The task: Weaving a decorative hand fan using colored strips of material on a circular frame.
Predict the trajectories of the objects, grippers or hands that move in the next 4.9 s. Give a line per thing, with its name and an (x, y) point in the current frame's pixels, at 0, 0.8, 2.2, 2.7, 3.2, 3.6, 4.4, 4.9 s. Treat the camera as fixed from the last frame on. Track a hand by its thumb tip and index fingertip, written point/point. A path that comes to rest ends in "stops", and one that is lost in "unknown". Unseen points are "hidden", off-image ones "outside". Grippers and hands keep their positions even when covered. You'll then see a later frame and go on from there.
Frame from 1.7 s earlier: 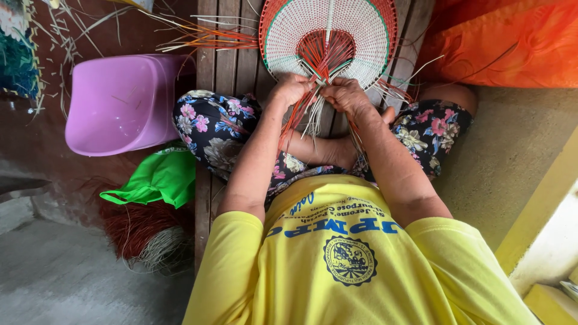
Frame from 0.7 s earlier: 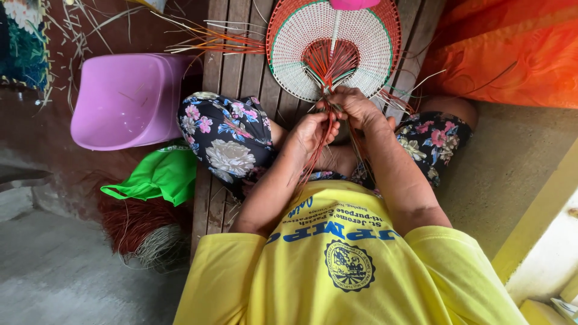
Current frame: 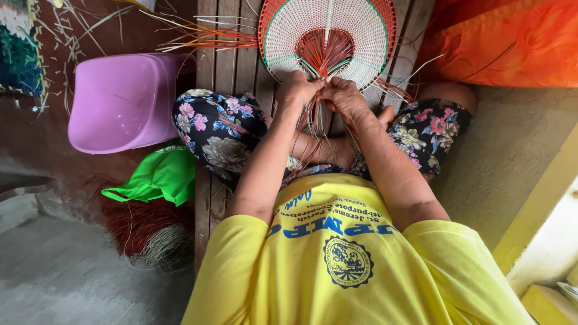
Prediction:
left hand: (322, 83)/(312, 91) (314, 93)/(320, 88) (323, 86)/(324, 88) (325, 90)/(321, 93) (324, 81)/(323, 86) (326, 87)/(322, 84) (328, 87)/(327, 84) (326, 87)/(329, 87)
right hand: (314, 93)/(322, 91) (320, 97)/(320, 88) (324, 97)/(325, 90) (327, 97)/(327, 92) (327, 97)/(326, 92) (326, 101)/(325, 95) (400, 150)/(414, 134) (336, 98)/(332, 94)

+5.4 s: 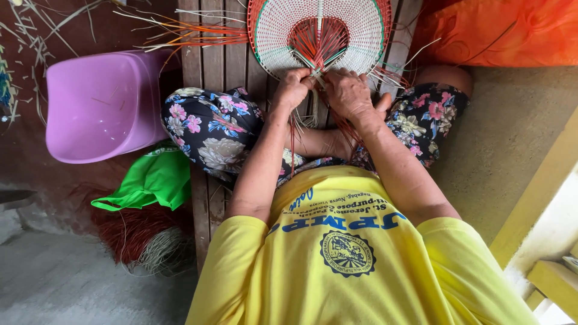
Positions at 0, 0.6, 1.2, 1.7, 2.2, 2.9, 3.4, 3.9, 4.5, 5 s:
right hand: (324, 84)/(325, 81) (316, 76)/(318, 81) (327, 4)/(318, 15) (323, 84)/(326, 79) (330, 79)/(330, 75) (327, 76)/(325, 81) (326, 75)/(324, 82) (337, 73)/(342, 79) (298, 118)/(298, 111) (321, 82)/(322, 79)

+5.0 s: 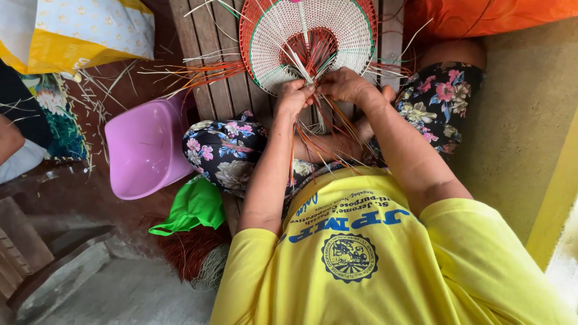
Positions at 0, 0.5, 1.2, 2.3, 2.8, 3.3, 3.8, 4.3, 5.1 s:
left hand: (314, 86)/(315, 87) (316, 87)/(317, 84) (316, 91)/(318, 89) (311, 93)/(314, 99) (311, 93)/(314, 93) (311, 93)/(314, 101) (312, 98)/(312, 110) (312, 99)/(311, 105) (298, 87)/(299, 88)
right hand: (316, 91)/(318, 87) (324, 81)/(333, 77) (360, 129)/(336, 98) (315, 80)/(313, 97) (323, 89)/(319, 92) (313, 101)/(316, 100) (308, 99)/(313, 99) (312, 93)/(317, 95) (314, 97)/(316, 100)

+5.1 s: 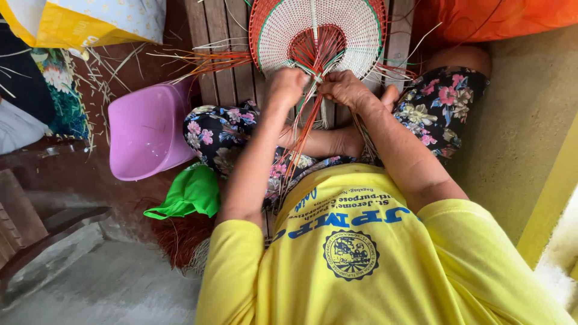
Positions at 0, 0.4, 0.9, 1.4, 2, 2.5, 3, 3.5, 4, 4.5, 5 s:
left hand: (304, 76)/(305, 78) (314, 85)/(315, 83) (312, 93)/(315, 92) (322, 100)/(325, 104) (331, 101)/(338, 109) (325, 85)/(321, 89) (320, 95)/(320, 85) (321, 85)/(323, 94) (322, 90)/(326, 92) (328, 90)/(327, 86) (328, 88)/(327, 86)
right hand: (319, 89)/(321, 91) (319, 90)/(320, 90) (319, 92)/(322, 91) (315, 96)/(317, 93) (317, 92)/(320, 89) (317, 99)/(320, 89) (320, 98)/(319, 86) (324, 102)/(325, 91) (325, 100)/(326, 89) (397, 142)/(403, 133) (328, 99)/(326, 98)

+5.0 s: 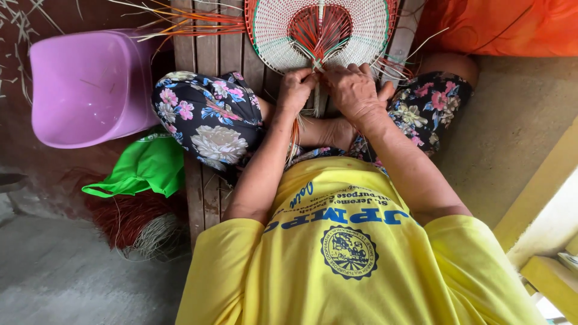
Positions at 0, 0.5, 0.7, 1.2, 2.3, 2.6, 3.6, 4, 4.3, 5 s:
right hand: (328, 86)/(326, 84) (324, 79)/(326, 72) (320, 80)/(325, 72) (321, 82)/(322, 78) (322, 51)/(325, 61) (323, 83)/(327, 79) (326, 75)/(324, 70) (337, 74)/(334, 72) (322, 102)/(323, 98) (320, 65)/(314, 56)

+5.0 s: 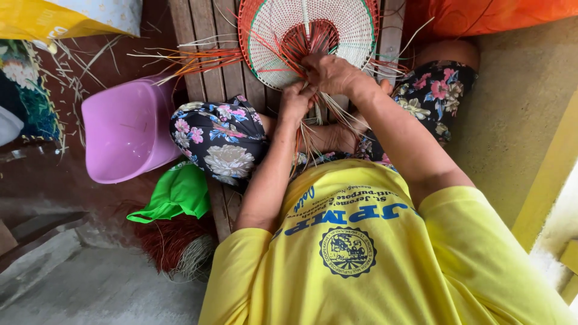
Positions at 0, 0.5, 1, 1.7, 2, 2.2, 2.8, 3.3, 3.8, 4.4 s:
left hand: (315, 85)/(317, 87) (315, 86)/(317, 86) (315, 83)/(317, 88) (314, 77)/(317, 89) (313, 84)/(317, 89) (308, 90)/(312, 96) (312, 90)/(315, 97) (310, 94)/(312, 103) (313, 96)/(310, 104) (270, 162)/(264, 159)
right hand: (311, 79)/(305, 71) (310, 79)/(310, 81) (322, 111)/(323, 107) (306, 95)/(317, 89) (320, 92)/(321, 87) (320, 98)/(318, 86) (316, 97)/(318, 95) (316, 95)/(318, 98) (317, 95)/(318, 95) (310, 95)/(313, 98)

